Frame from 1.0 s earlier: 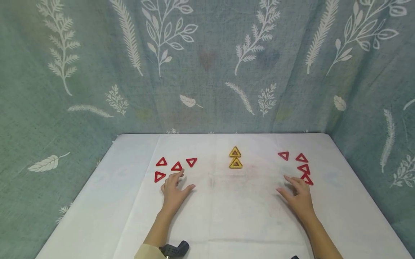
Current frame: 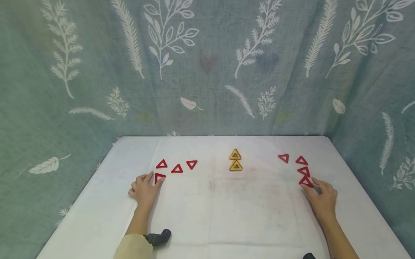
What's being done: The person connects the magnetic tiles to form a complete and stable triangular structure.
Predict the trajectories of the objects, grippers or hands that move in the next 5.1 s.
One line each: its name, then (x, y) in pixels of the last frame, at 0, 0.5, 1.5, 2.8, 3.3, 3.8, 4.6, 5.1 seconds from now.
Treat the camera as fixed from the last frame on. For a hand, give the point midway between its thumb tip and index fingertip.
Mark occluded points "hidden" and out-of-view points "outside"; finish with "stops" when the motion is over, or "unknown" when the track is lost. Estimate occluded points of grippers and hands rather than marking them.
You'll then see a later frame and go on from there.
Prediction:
red and yellow triangular magnetic tile: (160, 178) (162, 179) (170, 186) (200, 191) (212, 193) (226, 197) (235, 200) (234, 201)
red and yellow triangular magnetic tile: (306, 182) (303, 180) (291, 184) (275, 189) (265, 191) (256, 195) (245, 201) (245, 201)
left hand: (150, 175) (154, 178) (163, 185) (193, 190) (206, 192) (220, 196) (229, 199) (229, 199)
right hand: (299, 182) (297, 182) (286, 185) (267, 188) (258, 191) (248, 195) (238, 201) (237, 201)

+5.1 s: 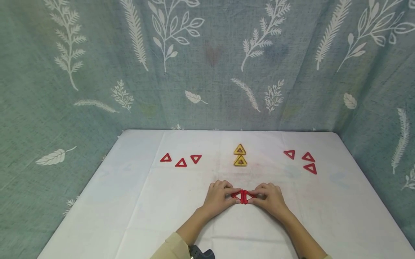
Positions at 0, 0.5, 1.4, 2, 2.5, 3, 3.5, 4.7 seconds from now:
red and yellow triangular magnetic tile: (311, 168) (311, 168) (311, 168) (311, 168) (309, 168) (305, 170) (296, 174) (279, 186)
right hand: (241, 196) (242, 195) (281, 178) (303, 167) (304, 168) (300, 170) (291, 174) (271, 186)

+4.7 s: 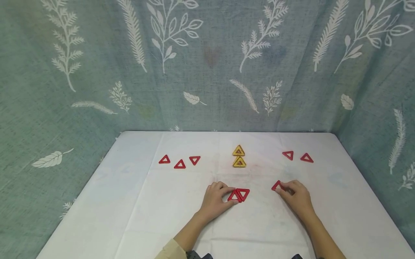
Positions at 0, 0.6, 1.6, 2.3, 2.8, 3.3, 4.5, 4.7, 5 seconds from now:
red and yellow triangular magnetic tile: (278, 186) (268, 194) (254, 198) (251, 197) (251, 197) (251, 199) (251, 206) stops
right hand: (270, 187) (260, 194) (246, 198) (244, 198) (244, 198) (255, 191) (286, 169) (293, 164) (300, 159)

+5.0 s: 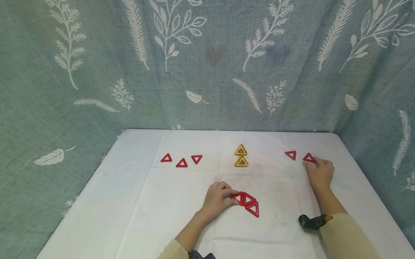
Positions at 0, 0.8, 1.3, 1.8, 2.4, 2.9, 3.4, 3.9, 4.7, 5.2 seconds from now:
red and yellow triangular magnetic tile: (309, 158) (305, 159) (304, 166) (300, 170) (294, 176) (289, 180) (284, 184) (277, 189) (266, 195) (260, 196)
right hand: (303, 160) (300, 160) (298, 166) (295, 170) (288, 177) (284, 181) (278, 184) (271, 188) (258, 194) (252, 195)

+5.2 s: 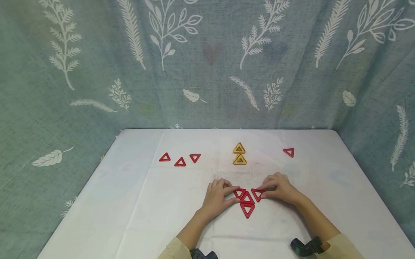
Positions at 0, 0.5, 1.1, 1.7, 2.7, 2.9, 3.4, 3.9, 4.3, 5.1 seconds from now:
red and yellow triangular magnetic tile: (248, 209) (248, 209) (249, 206) (250, 206) (246, 208) (246, 209) (247, 208) (246, 210) (251, 209) (253, 201)
red and yellow triangular magnetic tile: (257, 194) (254, 195) (251, 190) (251, 190) (250, 193) (249, 193) (247, 194) (248, 195) (247, 197) (243, 196)
right hand: (250, 192) (247, 193) (250, 186) (248, 190) (244, 190) (243, 193) (242, 195) (241, 199) (239, 206) (245, 202)

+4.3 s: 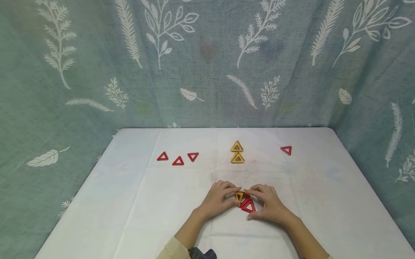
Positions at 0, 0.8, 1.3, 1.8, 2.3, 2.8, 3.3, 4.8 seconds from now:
red and yellow triangular magnetic tile: (249, 206) (250, 199) (249, 198) (247, 198) (245, 197) (240, 197) (240, 196) (238, 191)
right hand: (237, 204) (243, 200) (245, 198) (242, 197) (237, 197) (236, 198) (237, 198) (236, 194)

